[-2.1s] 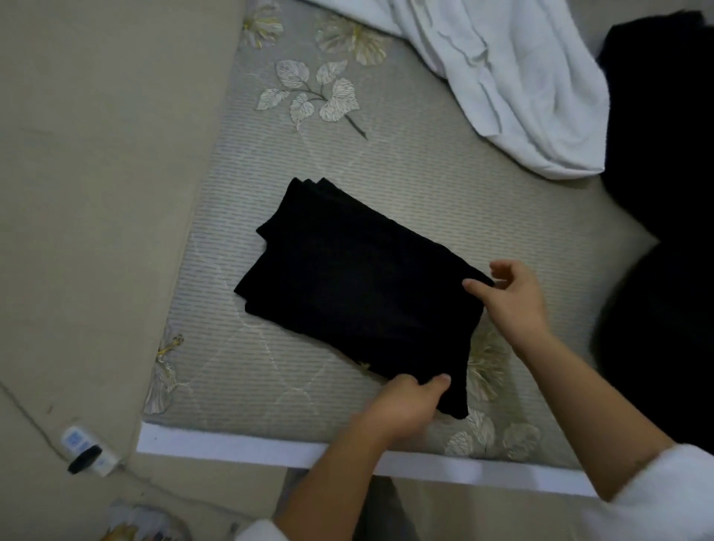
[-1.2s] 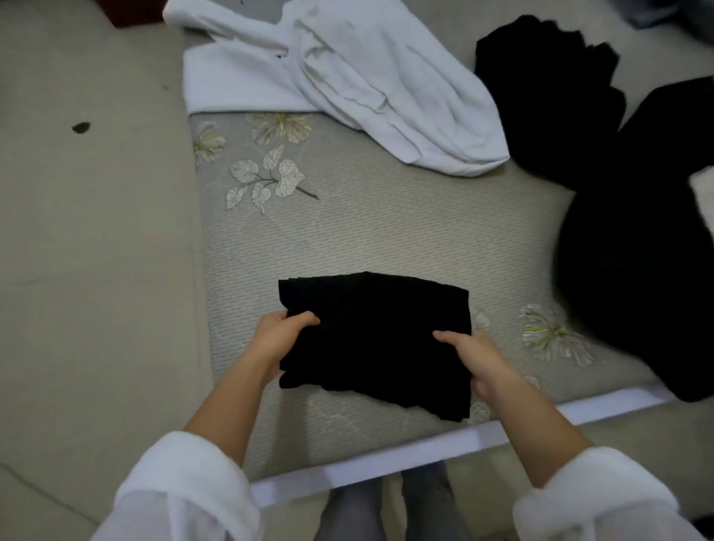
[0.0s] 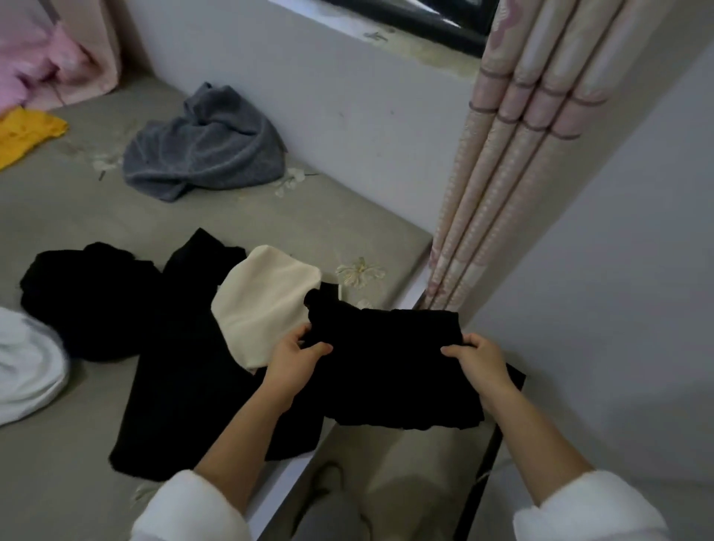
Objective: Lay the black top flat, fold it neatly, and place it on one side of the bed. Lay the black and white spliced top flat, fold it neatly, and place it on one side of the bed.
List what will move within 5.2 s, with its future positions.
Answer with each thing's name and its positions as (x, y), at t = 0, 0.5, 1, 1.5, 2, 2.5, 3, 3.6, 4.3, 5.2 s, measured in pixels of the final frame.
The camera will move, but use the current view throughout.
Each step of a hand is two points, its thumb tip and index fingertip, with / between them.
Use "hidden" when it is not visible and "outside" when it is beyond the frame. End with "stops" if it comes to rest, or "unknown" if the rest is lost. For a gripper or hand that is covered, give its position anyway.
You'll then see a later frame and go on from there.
folded black top: (393, 367) (375, 239) (371, 200) (369, 220) stops
black hoodie with cream hood: (212, 357) (212, 357) (212, 357) (212, 357) (212, 357) (212, 357) (215, 344) (203, 300) (204, 180) (271, 249)
left hand: (329, 346)/(331, 330) (336, 215)/(337, 205) (342, 172)/(340, 164) (355, 230)/(349, 214) (327, 245)/(307, 231) (261, 343)/(221, 345) (204, 301)/(152, 290) (2, 95)/(15, 105) outside (140, 227)/(142, 240)
right hand: (442, 348)/(442, 349) (407, 244)/(408, 245) (402, 216)/(403, 217) (385, 250)/(391, 254) (364, 251)/(371, 247) (314, 299)/(317, 280) (185, 214)/(169, 211) (156, 245)/(178, 233) (184, 70)/(118, 47) (311, 148)/(282, 148)

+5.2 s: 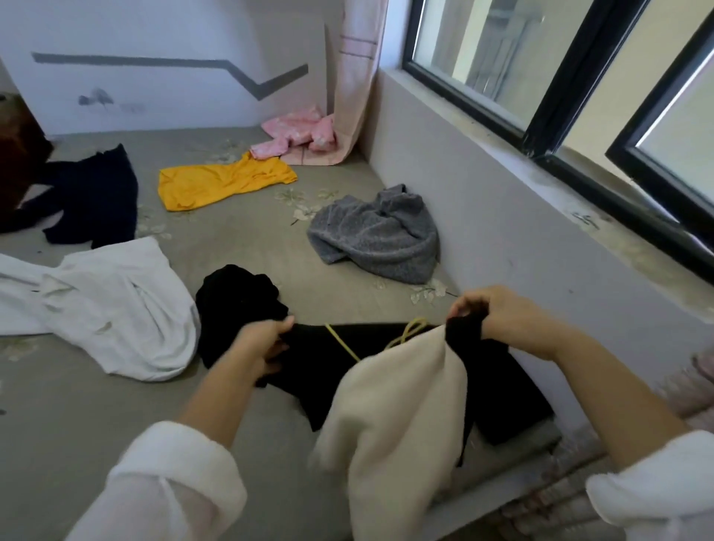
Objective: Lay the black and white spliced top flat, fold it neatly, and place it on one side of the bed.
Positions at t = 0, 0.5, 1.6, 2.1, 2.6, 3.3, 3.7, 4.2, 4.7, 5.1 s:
black hoodie with cream hood: (385, 385) (286, 301) (260, 396) (261, 393) (267, 388) (265, 405) (270, 407) (268, 407) (253, 396) (253, 396)
left hand: (298, 319)/(294, 327) (146, 207)/(133, 211) (201, 477)/(204, 480) (248, 513)/(255, 521) (271, 442)/(285, 437) (309, 533)/(301, 520) (315, 522)/(315, 539) (306, 535)/outside (213, 456)/(212, 447) (224, 497)/(225, 507)
right hand: (477, 341)/(449, 330) (416, 233)/(415, 242) (376, 409)/(371, 405) (368, 399)/(392, 388) (359, 437)/(354, 419) (374, 439)/(351, 403) (370, 442)/(378, 452) (379, 451)/(376, 469) (340, 402)/(335, 389) (307, 495)/(296, 468)

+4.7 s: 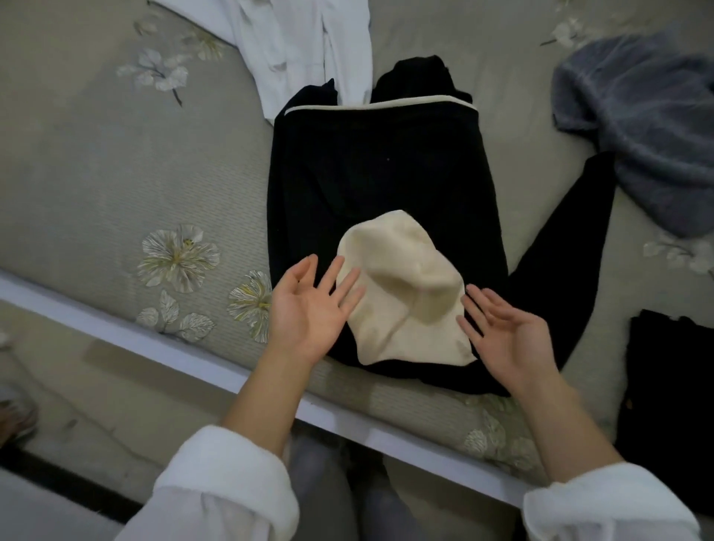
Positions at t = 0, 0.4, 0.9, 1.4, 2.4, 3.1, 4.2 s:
black hoodie with cream hood: (388, 229) (388, 229) (382, 225) (375, 242) (375, 257) (366, 245) (374, 236)
left hand: (317, 263)/(320, 253) (307, 306)/(304, 312) (306, 292)/(312, 293) (278, 393)/(274, 385) (238, 332)/(205, 302) (282, 174)/(257, 160) (395, 270)/(394, 243)
right hand: (484, 310)/(481, 289) (381, 365)/(384, 333) (388, 326)/(393, 327) (400, 392)/(394, 380) (409, 349)/(407, 350) (465, 155)/(480, 155) (494, 271)/(507, 251)

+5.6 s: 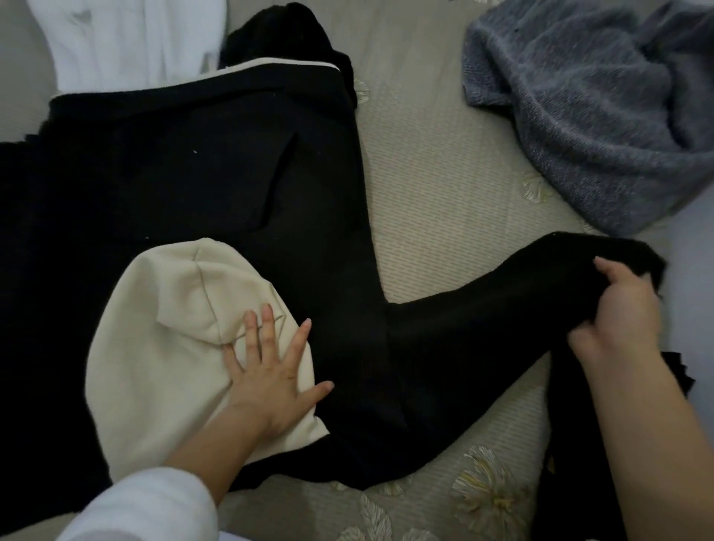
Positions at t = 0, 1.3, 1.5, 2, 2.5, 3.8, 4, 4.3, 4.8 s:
black hoodie with cream hood: (218, 262) (197, 277) (192, 278) (192, 278) (191, 273) (110, 283) (160, 285) (192, 286) (171, 284)
left hand: (334, 382)/(305, 315) (252, 345)/(241, 286) (253, 357)/(242, 296) outside outside outside outside (119, 418)/(118, 341) (53, 463)/(49, 359)
right hand: (589, 258)/(602, 237) (279, 376)/(303, 304) (277, 378)/(304, 304) (91, 339)/(113, 268) (79, 385)/(92, 309) (78, 358)/(101, 298) (139, 284)/(151, 265) (156, 319)/(175, 273) (174, 173)/(212, 131)

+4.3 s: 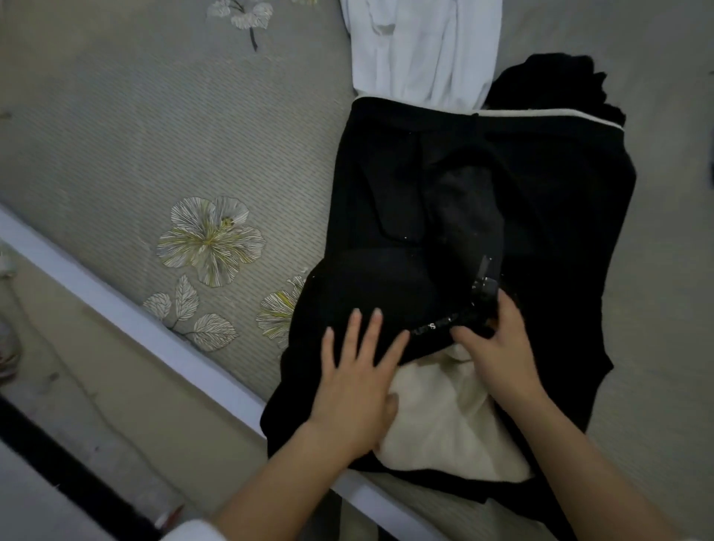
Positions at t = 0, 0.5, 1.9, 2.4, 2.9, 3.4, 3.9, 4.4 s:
black hoodie with cream hood: (457, 296) (461, 293) (472, 293) (480, 303) (479, 489) (472, 439) (466, 389) (465, 358)
left hand: (392, 394)/(402, 327) (327, 412)/(353, 326) (414, 461)/(436, 397) (384, 431)/(441, 395) outside (382, 390)/(426, 394) (404, 282)/(428, 281) (436, 299)/(442, 264)
right hand: (452, 321)/(472, 286) (534, 208)/(575, 179) (482, 500)/(492, 426) (511, 469)/(499, 415) outside (600, 424)/(609, 419) (597, 359)/(606, 340) (613, 341)/(632, 337)

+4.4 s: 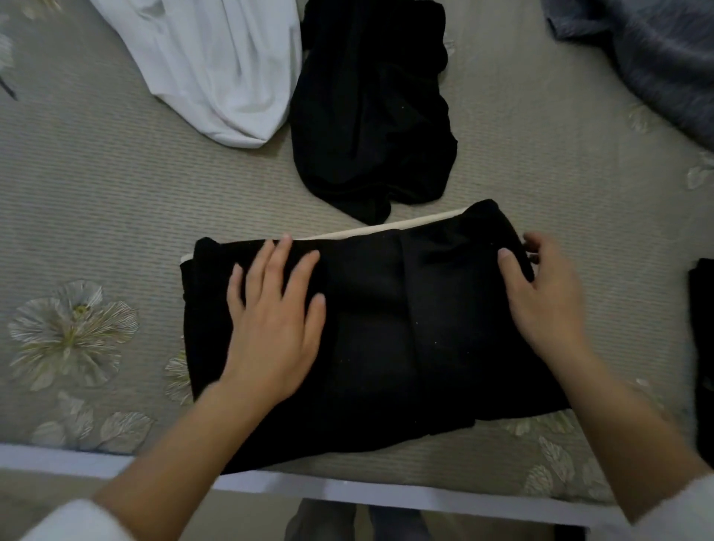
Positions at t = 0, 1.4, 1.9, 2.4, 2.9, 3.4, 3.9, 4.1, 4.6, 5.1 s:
black hoodie with cream hood: (374, 335) (390, 342) (373, 342) (375, 327) (369, 337) (369, 337) (382, 336) (392, 353) outside outside
left hand: (317, 293)/(311, 253) (280, 427)/(313, 373) (340, 436)/(339, 372) (159, 258)/(162, 273) (266, 330)/(234, 286) (294, 391)/(262, 334) (215, 335)/(213, 339) (221, 351)/(216, 336) (456, 339)/(465, 299) outside
right hand: (505, 247)/(524, 232) (599, 362)/(603, 375) (572, 330)/(558, 321) (532, 216)/(529, 239) (486, 268)/(500, 242) (483, 323)/(492, 292) (498, 310)/(499, 306) (515, 324)/(520, 301) outside outside

